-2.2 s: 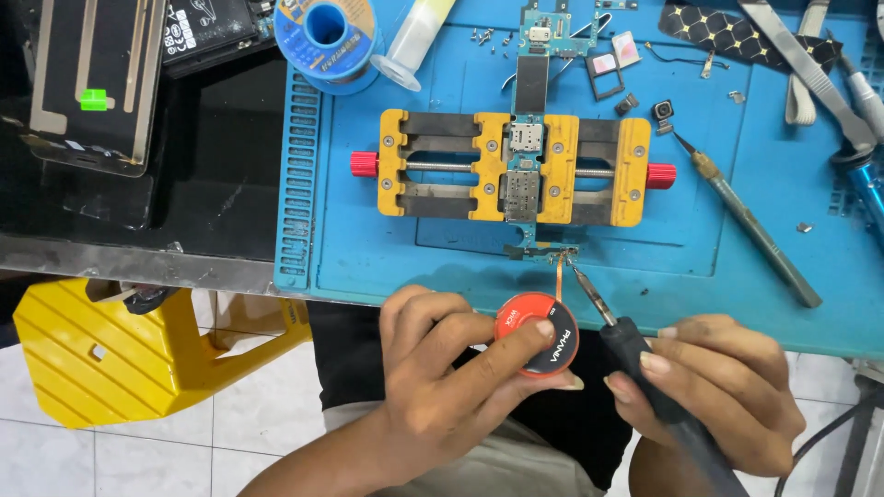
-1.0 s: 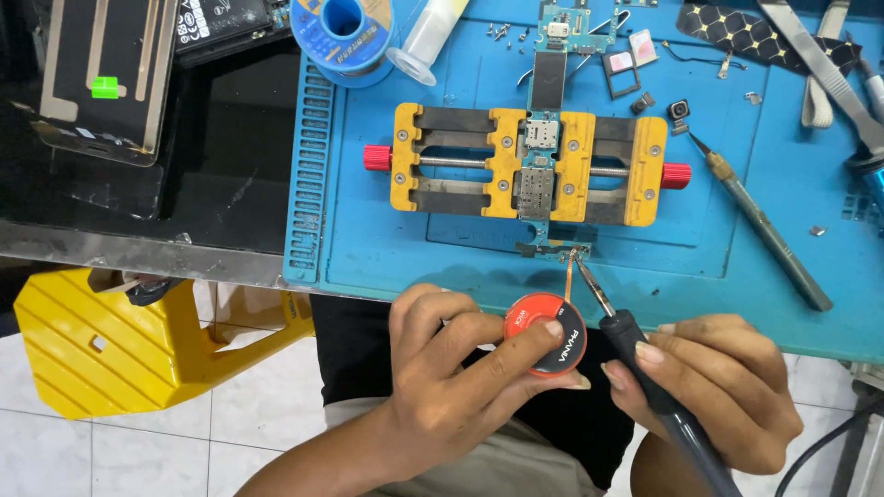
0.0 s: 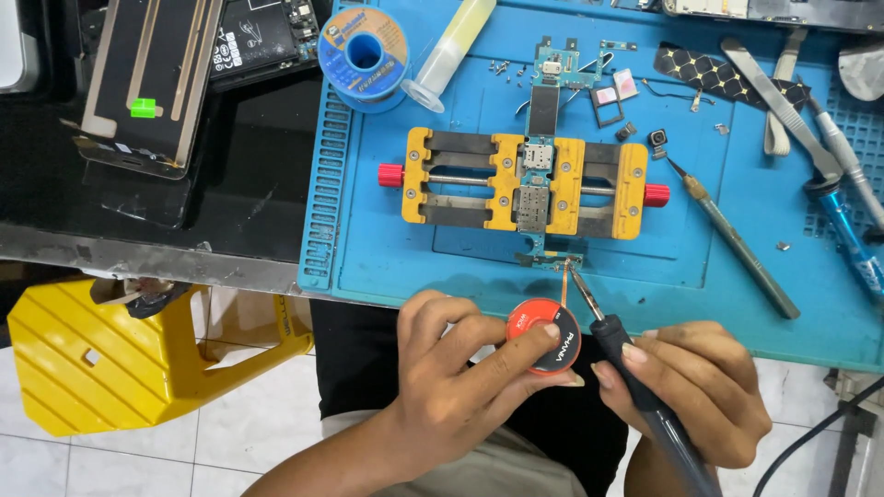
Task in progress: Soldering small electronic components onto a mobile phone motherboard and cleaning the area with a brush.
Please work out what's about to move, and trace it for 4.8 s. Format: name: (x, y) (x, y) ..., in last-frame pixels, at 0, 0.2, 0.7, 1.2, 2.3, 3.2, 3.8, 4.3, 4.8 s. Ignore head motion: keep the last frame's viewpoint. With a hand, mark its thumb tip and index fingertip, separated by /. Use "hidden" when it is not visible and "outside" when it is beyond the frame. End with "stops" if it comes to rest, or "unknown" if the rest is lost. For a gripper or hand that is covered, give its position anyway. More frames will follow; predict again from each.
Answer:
red and black desoldering wick spool: (544, 337) (543, 338) (542, 339) (541, 339) (537, 340) (532, 341) (519, 338) (476, 320) (464, 308)
black-handled soldering iron: (633, 374) (630, 374) (635, 375) (631, 373) (628, 372) (625, 375) (620, 377) (613, 378) (609, 380)
left hand: (571, 373)/(551, 330) (570, 375)/(552, 331) (571, 376)/(549, 331) (567, 378)/(547, 331) (565, 380)/(545, 334) (560, 378)/(539, 335) (546, 377)/(522, 330) (514, 362)/(479, 314) (499, 348)/(464, 298)
right hand: (601, 359)/(633, 354) (601, 360)/(633, 355) (608, 365)/(640, 357) (605, 362)/(636, 355) (592, 358)/(627, 355) (590, 360)/(627, 360) (588, 364)/(622, 361) (580, 370)/(614, 367) (579, 373)/(613, 374)

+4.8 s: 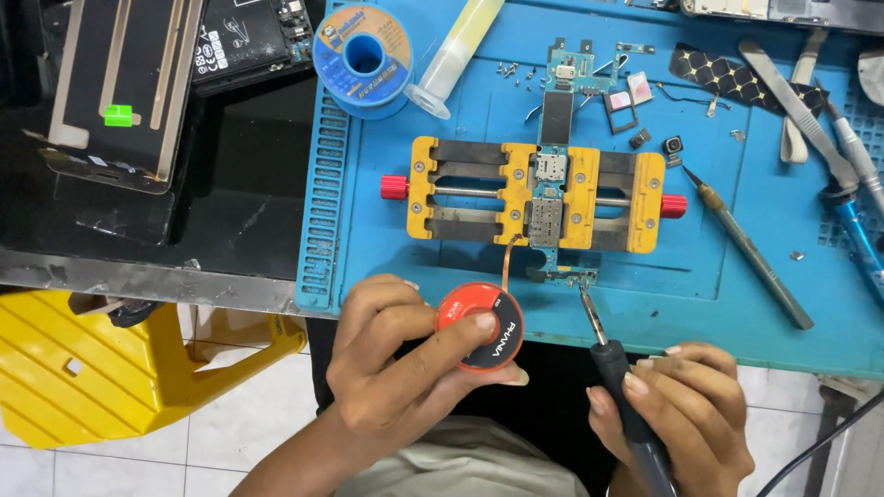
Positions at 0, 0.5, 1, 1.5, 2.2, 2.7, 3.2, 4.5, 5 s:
red and black desoldering wick spool: (481, 327) (480, 325) (482, 325) (482, 323) (483, 322) (478, 315) stops
black-handled soldering iron: (624, 392) (625, 391) (624, 391) (623, 391) (657, 406) (632, 396) stops
left hand: (517, 368)/(483, 319) (515, 366)/(482, 316) (517, 364)/(484, 315) (516, 362)/(485, 315) (519, 362)/(485, 315) (515, 356)/(480, 307) (516, 350)/(480, 304) stops
right hand: (593, 384)/(630, 386) (594, 383)/(631, 385) (594, 383)/(632, 383) (592, 382)/(629, 384) (622, 401)/(667, 402) (606, 394)/(652, 397) (593, 386)/(640, 389) (594, 386)/(642, 390) (598, 391)/(645, 395)

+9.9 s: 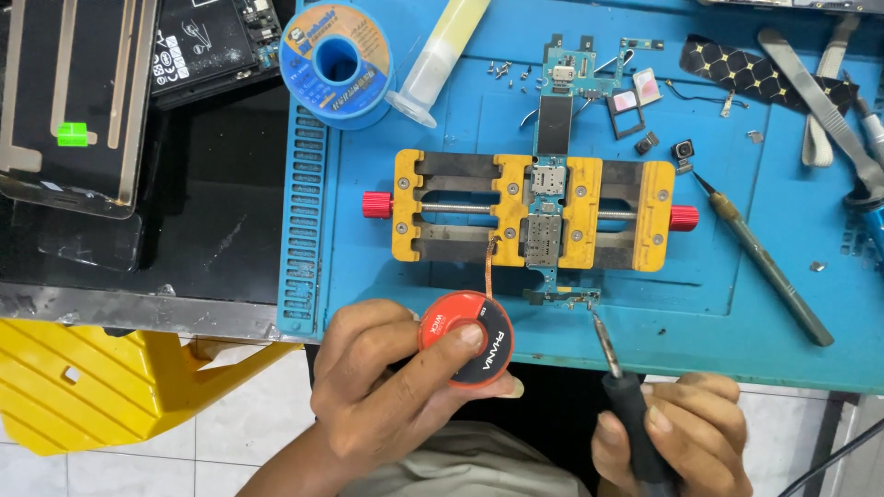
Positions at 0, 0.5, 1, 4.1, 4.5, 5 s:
red and black desoldering wick spool: (466, 340) (396, 343) (339, 280) (339, 270) stops
black-handled soldering iron: (635, 417) (705, 410) (785, 401) hidden hidden hidden
left hand: (513, 376)/(468, 334) (452, 361)/(404, 330) (375, 300)/(345, 271) (213, 223)/(211, 205) (202, 240)/(204, 220) (211, 245)/(221, 216)

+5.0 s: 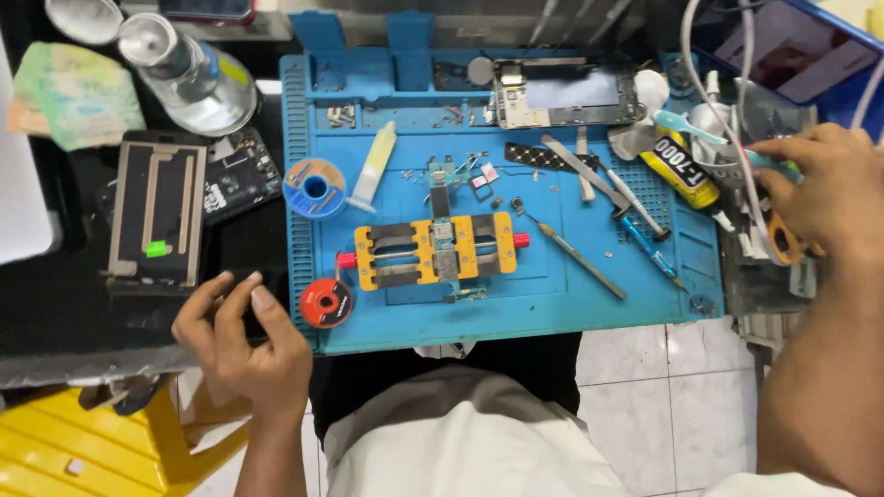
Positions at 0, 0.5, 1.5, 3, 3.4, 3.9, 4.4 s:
teal and white toothbrush: (727, 145) (618, 130) (238, 78) hidden (565, 301) (566, 291) (550, 288)
right hand: (751, 170)/(753, 146) (687, 324)/(688, 308) (331, 96)/(224, 60) unknown

